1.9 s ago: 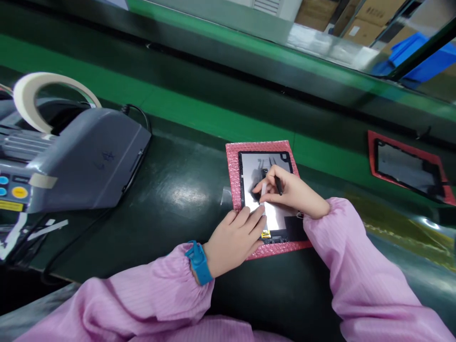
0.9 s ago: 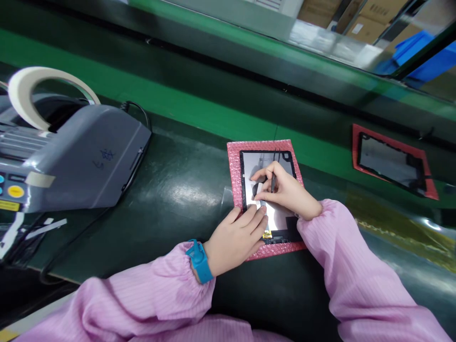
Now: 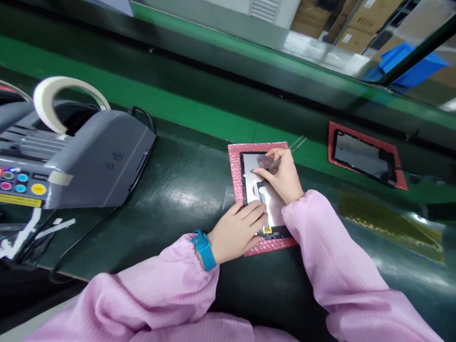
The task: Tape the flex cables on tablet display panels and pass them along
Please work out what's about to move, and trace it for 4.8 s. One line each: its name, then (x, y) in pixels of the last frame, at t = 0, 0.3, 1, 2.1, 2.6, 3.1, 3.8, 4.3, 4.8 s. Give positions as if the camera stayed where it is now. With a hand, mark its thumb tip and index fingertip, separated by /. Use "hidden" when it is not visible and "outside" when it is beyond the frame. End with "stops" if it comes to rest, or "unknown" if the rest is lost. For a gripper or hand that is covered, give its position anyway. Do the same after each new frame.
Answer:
tablet display panel with flex cable: (266, 196) (272, 196) (279, 99) (243, 91) stops
pink bubble wrap sleeve: (264, 199) (267, 199) (270, 116) (237, 100) stops
tablet display panel with flex cable: (364, 157) (364, 157) (364, 157) (364, 157) (325, 141) (299, 130) (273, 202) (289, 209) (288, 205)
pink bubble wrap sleeve: (366, 157) (366, 157) (366, 157) (322, 145) (314, 141) (306, 136) (274, 203) stops
black tweezers: (282, 158) (306, 179) (313, 102) hidden hidden hidden (310, 282) (331, 273) (351, 265)
left hand: (263, 238)/(266, 218) (261, 245)/(267, 215) (253, 238)/(267, 216) (254, 237)/(266, 216) (255, 240)/(266, 217) (255, 240)/(266, 217) (255, 210)/(255, 190) (262, 219)/(257, 193) (248, 196)/(249, 181)
right hand: (254, 170)/(276, 162) (286, 179)/(307, 177) (290, 108)/(306, 109) (363, 171)/(366, 171) unknown

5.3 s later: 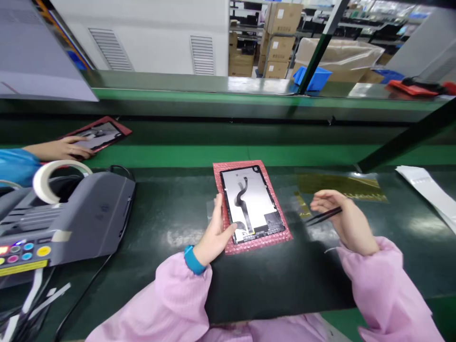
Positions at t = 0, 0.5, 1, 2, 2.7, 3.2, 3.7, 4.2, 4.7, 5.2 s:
black tweezers: (323, 216) (335, 217) (333, 221) (327, 225) (283, 232) (282, 233) (282, 232) (283, 232) (295, 229) (286, 218)
small yellow tape piece: hidden (304, 213) (304, 213) (292, 221) (252, 231) (252, 231) (252, 232) (253, 231) (250, 235) (250, 235)
white tape strip: hidden hidden hidden hidden hidden hidden hidden hidden (45, 283) (22, 304)
left hand: (234, 221)/(219, 191) (236, 232)/(256, 224) (249, 251)/(258, 229) (251, 253)/(258, 228) (246, 250)/(254, 227) (246, 249)/(254, 226) (246, 248)/(256, 229) (247, 248)/(254, 236) (245, 251)/(253, 232) (7, 328)/(33, 324)
right hand: (328, 192)/(314, 199) (323, 210)/(326, 217) (318, 213)/(324, 221) (311, 217)/(319, 227) (269, 227)/(276, 235) (267, 228)/(274, 236) (267, 229)/(274, 237) (267, 228)/(274, 236) (283, 221)/(285, 225) (284, 227)/(283, 231)

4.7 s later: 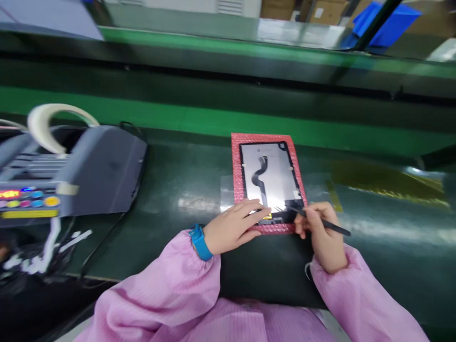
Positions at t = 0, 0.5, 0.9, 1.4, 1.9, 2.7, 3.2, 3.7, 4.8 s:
black tweezers: (324, 222) (320, 209) (315, 196) (307, 172) (295, 166) (277, 168) (274, 169) (273, 170) (299, 160)
white tape strip: (54, 231) (41, 243) (201, 220) (259, 179) (253, 182) (257, 183) (255, 180) stops
left hand: (259, 232)/(270, 215) (27, 263)/(56, 259) (180, 245)/(194, 233) (248, 206)/(256, 189) (237, 185)/(249, 183) (267, 218)/(266, 200) stops

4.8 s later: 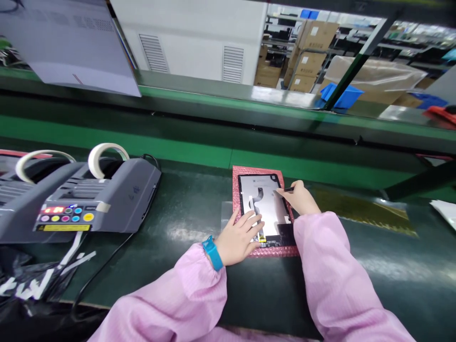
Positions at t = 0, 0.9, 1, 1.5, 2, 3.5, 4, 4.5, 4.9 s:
tablet display panel with flex cable: (265, 210) (255, 151) (255, 146) stops
pink bubble wrap sleeve: (263, 212) (250, 155) (250, 151) stops
black tweezers: (288, 189) (288, 141) (291, 146) (354, 210) (363, 244) (357, 208) (353, 211) (348, 213) (305, 190)
small yellow tape piece: hidden hidden hidden hidden (328, 227) (331, 198) (324, 200) (318, 202) (279, 187)
white tape strip: hidden hidden hidden hidden hidden (85, 238) (66, 259) (217, 200) (245, 164)
left hand: (262, 245)/(264, 225) (257, 252)/(262, 224) (257, 251)/(262, 225) (260, 241)/(262, 223) (324, 267)/(335, 252) (309, 258)/(318, 253) (78, 260)/(96, 264) (212, 218)/(211, 213) (254, 181)/(249, 174)
right hand: (278, 190)/(293, 187) (279, 132)/(282, 129) (281, 136)/(283, 136) (346, 198)/(332, 202) (341, 228)/(343, 240) (356, 199)/(352, 208) unknown

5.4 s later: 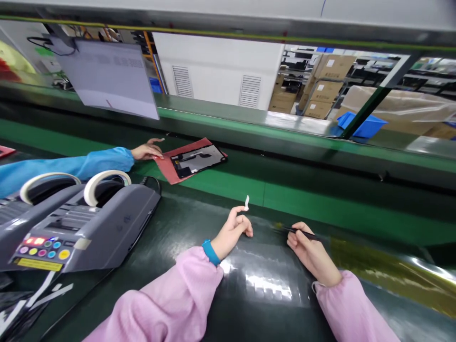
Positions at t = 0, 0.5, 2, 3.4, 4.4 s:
black tweezers: (303, 233) (298, 232) (312, 243) (280, 250) (280, 251)
white tape strip: (247, 201) (233, 195) (259, 214) (270, 273) (272, 242)
left hand: (252, 221)/(246, 211) (247, 216)/(236, 202) (250, 237)/(255, 218) (250, 262)/(254, 268) (266, 250)/(259, 252)
right hand: (297, 230)/(295, 229) (297, 232)/(288, 228) (299, 233)/(289, 233) (264, 253)/(268, 252) (267, 252)/(264, 250)

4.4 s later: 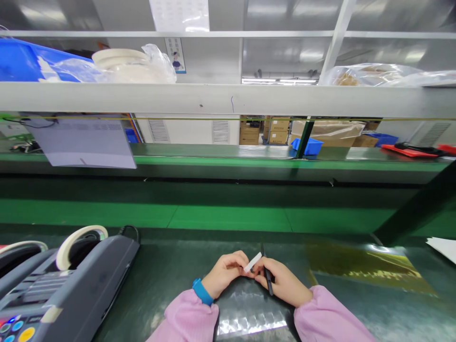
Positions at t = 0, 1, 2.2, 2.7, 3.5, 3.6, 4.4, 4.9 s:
black tweezers: (267, 274) (268, 275) (273, 283) (273, 284) (272, 283) (272, 282) (271, 274) (271, 274)
white tape strip: (253, 262) (243, 237) (249, 247) (249, 250) (249, 250) (249, 250) (249, 244) (250, 243)
left hand: (250, 272)/(246, 277) (245, 263)/(244, 246) (248, 260)/(249, 256) (250, 264)/(250, 260) (250, 262)/(250, 259) (250, 261)/(250, 259) (249, 256)/(249, 253) (248, 254)/(250, 252)
right hand: (256, 278)/(253, 277) (256, 278)/(253, 276) (259, 285)/(257, 283) (259, 288)/(258, 283) (259, 286)/(258, 283) (258, 286)/(258, 283) (259, 277)/(256, 277) (259, 277)/(256, 275)

